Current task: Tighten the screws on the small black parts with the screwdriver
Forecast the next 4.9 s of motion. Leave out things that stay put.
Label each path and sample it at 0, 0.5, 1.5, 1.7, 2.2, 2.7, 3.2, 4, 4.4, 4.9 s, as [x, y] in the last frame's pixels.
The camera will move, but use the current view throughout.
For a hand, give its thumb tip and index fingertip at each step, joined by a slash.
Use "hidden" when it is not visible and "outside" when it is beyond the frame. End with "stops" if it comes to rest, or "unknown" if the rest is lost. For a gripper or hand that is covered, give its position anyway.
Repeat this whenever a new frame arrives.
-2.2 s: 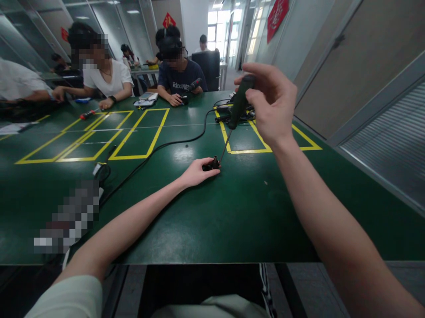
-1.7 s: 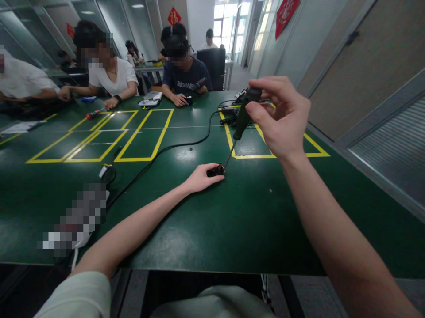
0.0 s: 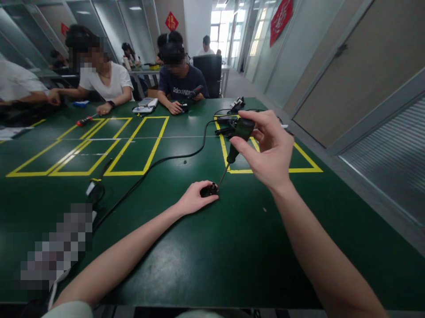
green-handled screwdriver: [234, 153] [231, 153] [233, 154] [234, 155] [232, 157] [235, 154] [235, 155] [236, 159] [232, 161] [231, 161]
left hand: [218, 197]/[218, 191] [220, 198]/[220, 191] [219, 199]/[219, 190] [219, 198]/[218, 191] [220, 199]/[219, 191] [220, 199]/[222, 186] [221, 200]/[220, 192] [221, 199]/[209, 190] stops
right hand: [230, 142]/[236, 118] [236, 140]/[243, 107] [235, 138]/[238, 116] [244, 136]/[239, 112] [233, 140]/[236, 115] [235, 137]/[240, 108] [232, 140]/[238, 108] [238, 141]/[242, 115] [231, 146]/[235, 122] [228, 147]/[234, 119]

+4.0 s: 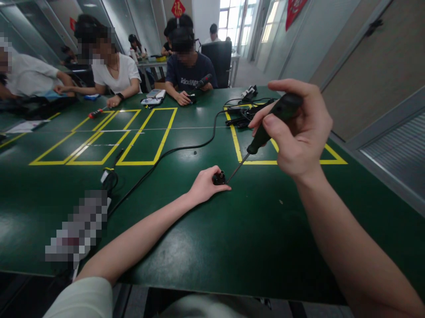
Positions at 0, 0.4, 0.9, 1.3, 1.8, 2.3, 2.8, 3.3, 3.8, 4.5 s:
green-handled screwdriver: [258, 141] [252, 144] [251, 144] [252, 144] [251, 149] [253, 145] [251, 141] [252, 144] [250, 146] [252, 142]
right hand: [262, 119]/[268, 89] [253, 126]/[259, 98] [248, 128]/[257, 95] [253, 125]/[254, 105] [249, 138]/[247, 115] [258, 124]/[255, 103] [263, 116]/[265, 86] [272, 118]/[262, 100] [267, 118]/[262, 96] [278, 110]/[262, 103]

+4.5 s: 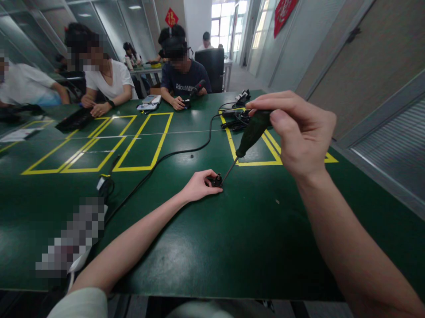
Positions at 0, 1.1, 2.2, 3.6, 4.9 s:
small black plastic part: [213, 181] [214, 181] [206, 174] stops
small black shaft part with metal ring: [218, 181] [220, 181] [213, 172] stops
left hand: [223, 192]/[218, 183] [224, 193]/[218, 184] [214, 179]/[213, 171] [219, 181]/[215, 174] [219, 179]/[215, 174]
right hand: [268, 114]/[253, 108] [261, 133]/[261, 109] [257, 130]/[264, 96] [249, 142]/[259, 98] [251, 139]/[257, 99]

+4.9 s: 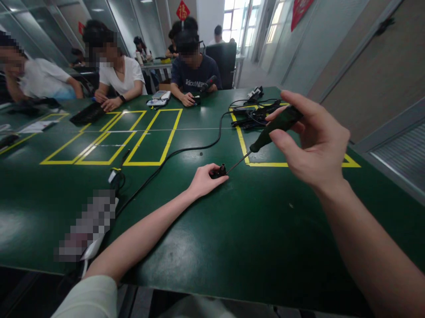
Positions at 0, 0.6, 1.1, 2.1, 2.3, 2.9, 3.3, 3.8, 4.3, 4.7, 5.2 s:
green-handled screwdriver: [261, 141] [262, 144] [283, 145] [264, 150] [264, 151] [257, 147] [252, 142] [262, 140] [271, 150] [275, 157] [273, 160]
small black shaft part with metal ring: [222, 170] [222, 169] [222, 174] [223, 177] [223, 177] [223, 177] [225, 178] [224, 173] [218, 169] [222, 173] [221, 172]
left hand: [227, 178]/[223, 173] [227, 177]/[222, 175] [231, 185]/[220, 173] [230, 189]/[226, 176] [229, 188]/[225, 180] [231, 188]/[224, 180] [231, 191]/[227, 181] [229, 186]/[225, 181] [221, 179]/[217, 174] stops
right hand: [268, 138]/[281, 94] [257, 144]/[269, 107] [282, 129]/[301, 92] [259, 148]/[270, 114] [258, 147]/[271, 112] [249, 150]/[277, 108] [259, 141]/[275, 101] [264, 139]/[289, 100] [296, 138]/[304, 124] [297, 151]/[306, 136] [297, 152]/[302, 139]

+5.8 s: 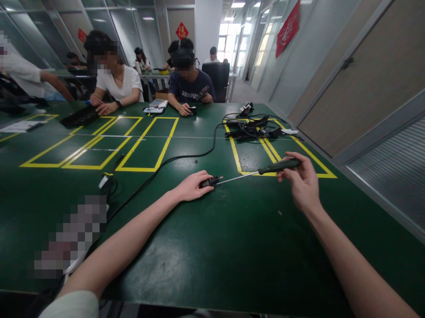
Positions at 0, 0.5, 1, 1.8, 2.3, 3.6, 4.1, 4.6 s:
right hand: [280, 167]/[285, 155] [283, 167]/[288, 159] [288, 162]/[287, 150] [277, 166]/[281, 167] [281, 166]/[283, 169] [282, 168]/[285, 167] [284, 167]/[293, 163] [285, 169]/[290, 164]

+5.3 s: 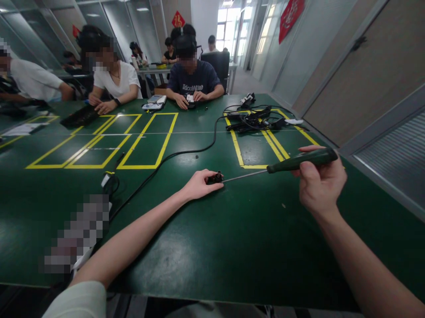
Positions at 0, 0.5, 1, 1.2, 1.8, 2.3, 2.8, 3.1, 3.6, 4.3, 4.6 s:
green-handled screwdriver: [279, 167] [274, 176] [224, 195] stops
small black plastic part: [211, 179] [211, 180] [211, 179] [209, 176] [209, 174] [207, 165] [205, 178] [206, 180] [208, 180] [192, 165] [163, 152]
small black shaft part with metal ring: [218, 178] [219, 178] [218, 177] [217, 178] [217, 178] [217, 178] [217, 178] [217, 178] [218, 177] [199, 163] [169, 149]
left hand: [223, 186]/[223, 179] [223, 186]/[223, 180] [222, 188]/[223, 178] [218, 186]/[221, 165] [219, 179]/[221, 175] [211, 170]/[210, 165] [205, 186]/[208, 175] [194, 179]/[198, 167] [220, 191]/[218, 178] [204, 173]/[200, 168] [175, 155]/[170, 151]
right hand: [296, 161]/[299, 153] [281, 153]/[281, 154] [233, 181]/[234, 176] [233, 184]/[234, 183] [231, 186]/[233, 184] stops

